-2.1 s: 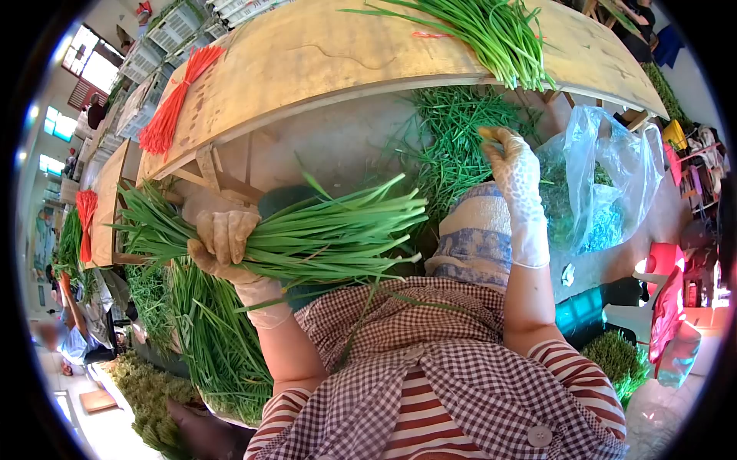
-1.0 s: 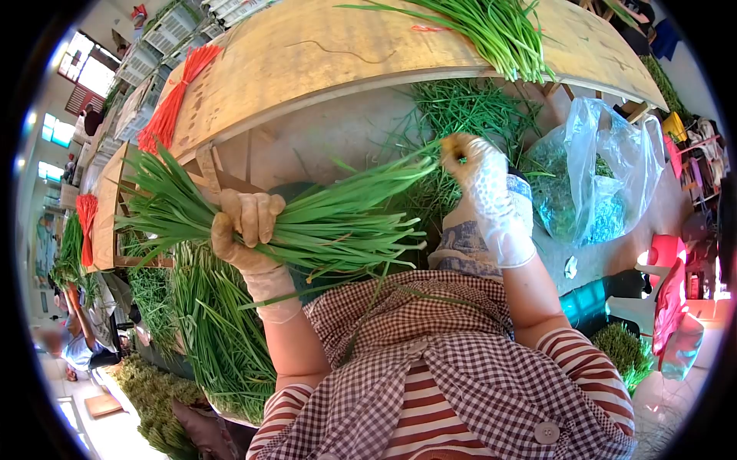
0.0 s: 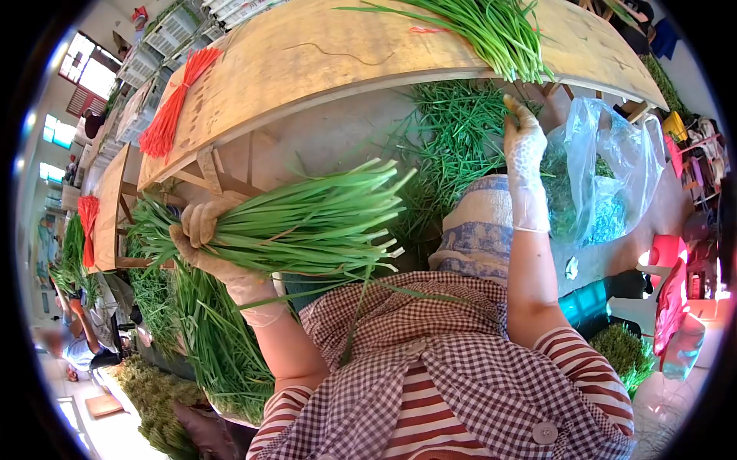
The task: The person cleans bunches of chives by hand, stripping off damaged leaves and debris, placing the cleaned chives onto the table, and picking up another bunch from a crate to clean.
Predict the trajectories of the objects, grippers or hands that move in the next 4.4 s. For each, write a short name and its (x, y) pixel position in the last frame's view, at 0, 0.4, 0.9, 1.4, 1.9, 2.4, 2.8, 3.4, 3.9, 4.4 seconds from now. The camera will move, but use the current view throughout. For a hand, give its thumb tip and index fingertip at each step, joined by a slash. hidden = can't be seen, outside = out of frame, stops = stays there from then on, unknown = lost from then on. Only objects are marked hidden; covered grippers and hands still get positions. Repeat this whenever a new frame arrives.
bunch of green chives: (282, 230) (286, 224) (280, 220) (275, 212) (289, 208) (282, 212) (276, 200) (279, 196) (287, 187) (282, 190)
left hand: (174, 224)/(190, 240) (184, 212)/(198, 229) (200, 192)/(211, 211) (172, 215)/(183, 231) (187, 209)/(198, 226) (182, 217)/(193, 230) (181, 216)/(191, 224) (185, 215)/(198, 223) (199, 205)/(213, 214) (184, 216)/(198, 224)
right hand: (505, 117)/(508, 102) (389, 189)/(383, 172) (408, 166)/(409, 156) (451, 139)/(450, 109) (390, 163)/(388, 161) (458, 146)/(461, 129) (452, 125)/(446, 107) (494, 124)/(489, 116) (408, 167)/(413, 156) (429, 158)/(428, 145)

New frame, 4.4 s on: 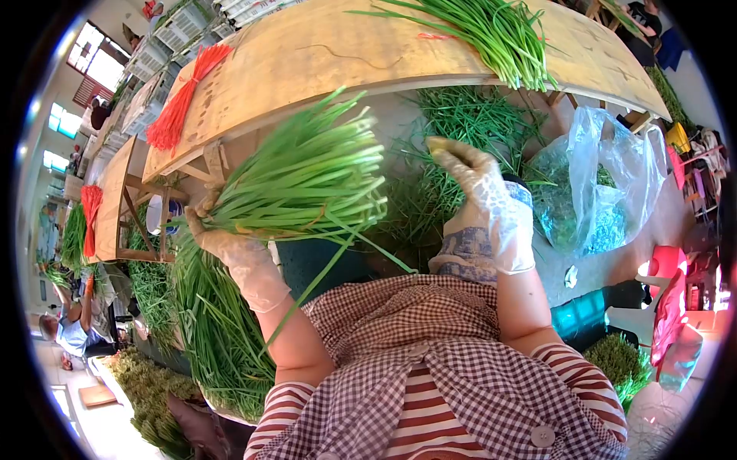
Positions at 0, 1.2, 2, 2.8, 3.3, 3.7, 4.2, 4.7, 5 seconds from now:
bunch of green chives: (288, 186) (278, 226) (223, 208) (251, 157) (262, 145) (272, 143) (284, 118) (291, 96) (260, 103)
left hand: (190, 208)/(204, 216) (163, 251)/(184, 264) (129, 266)/(144, 273) (169, 189)/(179, 193) (169, 179)/(182, 180) (164, 176)/(179, 179) (165, 143)/(180, 143) (168, 118)/(190, 95) (155, 133)/(166, 132)
right hand: (433, 161)/(433, 148) (379, 232)/(367, 226) (498, 180)/(506, 148) (372, 170)/(372, 151) (432, 149)/(421, 152) (371, 182)/(361, 179) (431, 178)/(421, 177) (346, 158)/(341, 140) (447, 173)/(442, 158)

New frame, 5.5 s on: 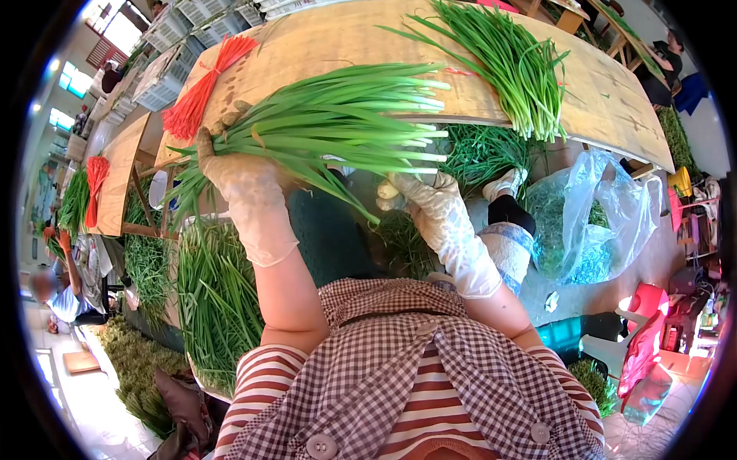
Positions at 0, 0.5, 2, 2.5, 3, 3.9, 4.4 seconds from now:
bunch of green chives: (309, 124) (312, 127) (278, 123) (291, 126) (251, 133) (308, 106) (247, 177)
left hand: (199, 129)/(218, 118) (198, 130)/(212, 132) (172, 154)/(185, 138) (181, 143)/(196, 147) (153, 168)/(164, 164) (189, 126)/(198, 132) (149, 182)/(163, 201)
right hand: (399, 174)/(387, 172) (455, 175)/(450, 169) (415, 220)/(414, 192) (401, 187)/(392, 183) (522, 150)/(511, 149) (333, 219)/(328, 194) (468, 199)/(454, 201)

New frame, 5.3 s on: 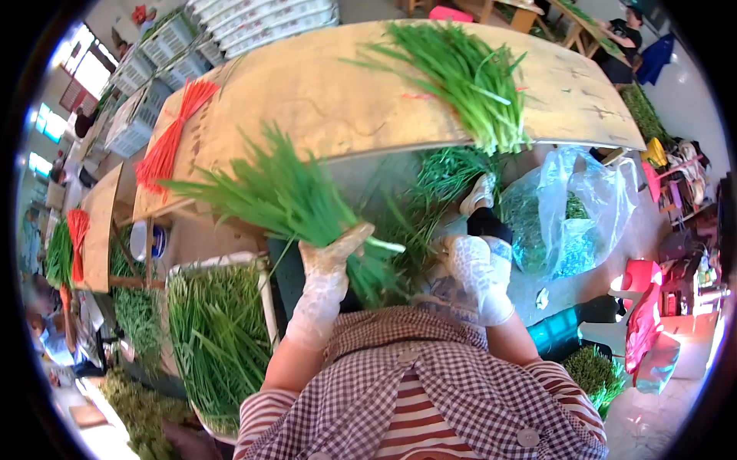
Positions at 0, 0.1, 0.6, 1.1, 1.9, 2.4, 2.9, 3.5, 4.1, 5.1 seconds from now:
bunch of green chives: (302, 216) (314, 206) (277, 236) (268, 222) (286, 211) (282, 223) (268, 216) (296, 220) (311, 221) (296, 219)
left hand: (371, 228)/(356, 219) (377, 226)/(359, 219) (263, 209)/(266, 207) (183, 207)/(194, 196) (195, 214)/(207, 224) (206, 206)/(215, 211) (189, 220)/(200, 222) (219, 213)/(228, 214) (236, 208)/(246, 206) (226, 217)/(235, 217)
right hand: (425, 247)/(431, 237) (415, 245)/(420, 223) (501, 66)/(504, 68) (491, 92)/(498, 84) (381, 234)/(376, 223) (375, 250)/(374, 240) (440, 230)/(441, 224) (387, 203)/(380, 186) (391, 207)/(387, 192) (433, 210)/(432, 207)

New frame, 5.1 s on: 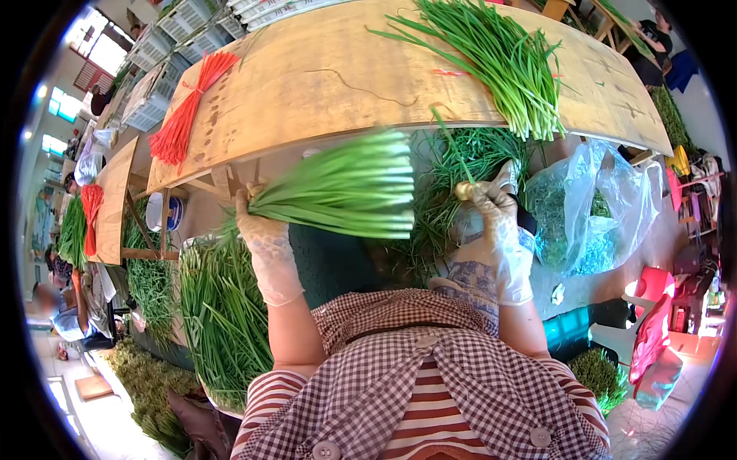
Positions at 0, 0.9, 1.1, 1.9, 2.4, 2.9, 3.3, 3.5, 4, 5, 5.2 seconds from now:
bunch of green chives: (317, 193) (286, 201) (297, 203) (309, 219) (302, 225) (303, 228) (300, 237) (300, 235) (292, 240) (294, 225) (293, 222)
left hand: (242, 189)/(251, 189) (205, 199)/(207, 183) (208, 203)/(216, 206) (217, 204)/(229, 221) (212, 211)/(226, 228) (211, 213)/(224, 226) (203, 232)/(222, 241) (211, 232)/(230, 241) (195, 238)/(212, 245) (209, 207)/(221, 221) (217, 201)/(225, 215)
right hand: (462, 193)/(460, 189) (428, 223)/(422, 209) (441, 198)/(436, 176) (422, 192)/(420, 175) (429, 193)/(430, 163) (415, 218)/(415, 196) (431, 201)/(414, 209) (412, 210)/(403, 208) (484, 182)/(481, 170) (409, 213)/(407, 188) (419, 185)/(415, 173)

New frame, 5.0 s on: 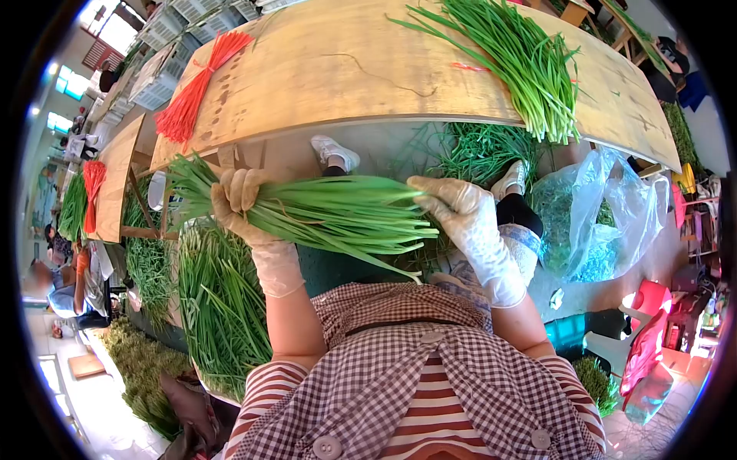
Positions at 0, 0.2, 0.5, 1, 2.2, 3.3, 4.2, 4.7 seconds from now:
bunch of green chives: (302, 209) (302, 206) (311, 202) (301, 202) (320, 193) (313, 211) (305, 212) (312, 218)
left hand: (215, 185)/(226, 200) (223, 180)/(231, 195) (250, 172)/(257, 183) (224, 185)/(232, 193) (227, 184)/(236, 201) (209, 190)/(221, 206) (204, 193)/(217, 208) (210, 195)/(223, 209)
right hand: (422, 204)/(421, 179) (434, 177)/(431, 164) (362, 200)/(355, 188) (507, 184)/(505, 170) (417, 220)/(411, 214) (449, 211)/(453, 173) (428, 236)/(423, 230) (432, 195)/(431, 182)

